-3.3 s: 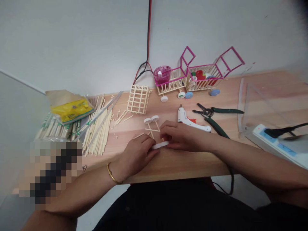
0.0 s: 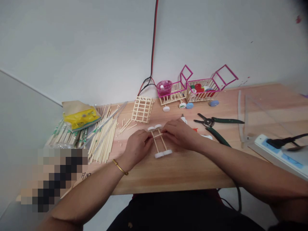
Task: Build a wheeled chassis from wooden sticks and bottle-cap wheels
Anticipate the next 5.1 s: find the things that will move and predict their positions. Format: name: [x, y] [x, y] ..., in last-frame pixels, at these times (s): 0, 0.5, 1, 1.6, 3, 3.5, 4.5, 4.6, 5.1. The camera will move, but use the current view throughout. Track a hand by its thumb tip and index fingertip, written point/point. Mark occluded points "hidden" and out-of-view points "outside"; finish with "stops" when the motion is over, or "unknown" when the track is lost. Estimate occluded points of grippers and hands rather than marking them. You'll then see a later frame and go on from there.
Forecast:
white hot glue gun: [185, 121] [185, 121] [185, 121] [185, 121] [192, 121] [179, 134] [174, 133] stops
short wooden crossbar stick: [158, 135] [158, 135] [158, 136] [158, 136] [159, 134] [152, 128] stops
left hand: [152, 138]/[153, 140] [152, 138]/[152, 140] [152, 138]/[152, 140] [152, 139]/[152, 140] [152, 139]/[152, 140] [147, 134]/[148, 136] stops
right hand: [164, 134]/[163, 134] [164, 135]/[163, 135] [164, 134]/[164, 135] [163, 134]/[164, 136] [196, 130]/[193, 123] [175, 142]/[183, 144] [170, 140]/[179, 143] stops

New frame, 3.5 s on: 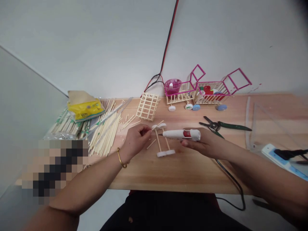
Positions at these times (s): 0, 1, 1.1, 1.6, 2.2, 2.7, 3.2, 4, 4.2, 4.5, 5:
white hot glue gun: [185, 134] [180, 132] [180, 132] [179, 132] [183, 132] [193, 127] [191, 118] stops
short wooden crossbar stick: [157, 126] [156, 126] [156, 126] [157, 126] [157, 127] [161, 130] [162, 133] stops
left hand: [151, 131]/[151, 134] [150, 132]/[151, 133] [150, 132]/[151, 134] [151, 133]/[151, 134] [150, 133]/[151, 134] [154, 135]/[154, 136] stops
right hand: [181, 142]/[187, 145] [175, 140]/[183, 144] [175, 139]/[183, 143] [174, 139]/[181, 143] [179, 140]/[187, 141] [194, 136]/[194, 126] [168, 133]/[162, 131] [169, 132]/[165, 133] stops

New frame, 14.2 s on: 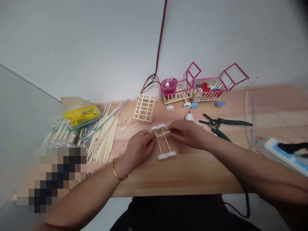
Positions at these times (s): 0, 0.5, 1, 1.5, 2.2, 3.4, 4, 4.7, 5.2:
stick axle with white cap wheels: [167, 141] [167, 141] [167, 141] [167, 141] [167, 141] [167, 140] [174, 137] stops
right hand: [171, 133]/[169, 134] [171, 134]/[169, 134] [171, 134]/[169, 134] [171, 135]/[168, 134] [171, 134]/[168, 135] [166, 140]/[163, 115] [168, 138]/[165, 122] [170, 135]/[165, 128] [170, 136]/[165, 126]

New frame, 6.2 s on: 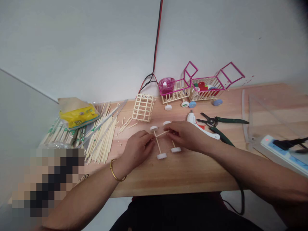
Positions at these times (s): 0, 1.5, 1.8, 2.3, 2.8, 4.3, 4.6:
stick axle with white cap wheels: [158, 142] [162, 140] stops
left hand: [153, 140]/[156, 140] [160, 144]/[158, 139] [160, 144]/[161, 138] [158, 147]/[161, 134] [160, 149]/[164, 135] [159, 150]/[165, 137] [159, 150]/[165, 138]

